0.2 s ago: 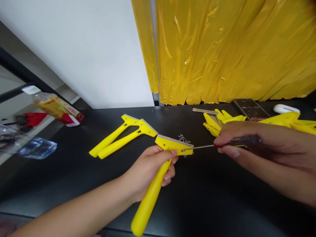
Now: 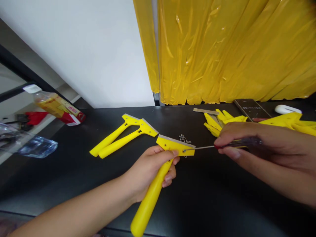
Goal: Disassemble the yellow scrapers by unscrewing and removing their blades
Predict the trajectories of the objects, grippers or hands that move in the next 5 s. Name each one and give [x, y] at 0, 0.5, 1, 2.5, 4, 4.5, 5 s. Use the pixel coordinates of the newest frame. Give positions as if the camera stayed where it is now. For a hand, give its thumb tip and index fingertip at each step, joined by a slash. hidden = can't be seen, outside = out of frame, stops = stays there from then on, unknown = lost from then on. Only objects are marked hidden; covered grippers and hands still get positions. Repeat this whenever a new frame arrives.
small screwdriver with clear and red handle: [228, 144] [227, 145] [225, 145] [219, 155] [215, 155] [209, 151] [205, 150]
right hand: [225, 148]/[220, 145] [223, 151]/[217, 148] [221, 150]/[216, 149] [224, 163]/[208, 150] [223, 160]/[222, 161] [218, 160]/[211, 154] [212, 156]/[204, 154]

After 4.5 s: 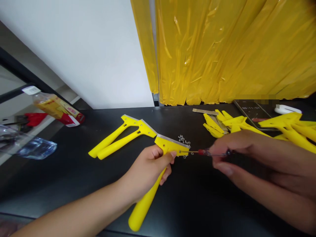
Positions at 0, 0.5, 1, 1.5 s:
yellow scraper: [159, 175] [158, 173] [157, 171] [159, 168]
small screwdriver with clear and red handle: [207, 152] [204, 151] [218, 140] [234, 127]
left hand: [178, 152]/[171, 164] [177, 149]/[170, 161] [174, 144]/[169, 156] [165, 139]/[168, 144]
right hand: [217, 161]/[210, 155] [211, 158]/[203, 155] unknown

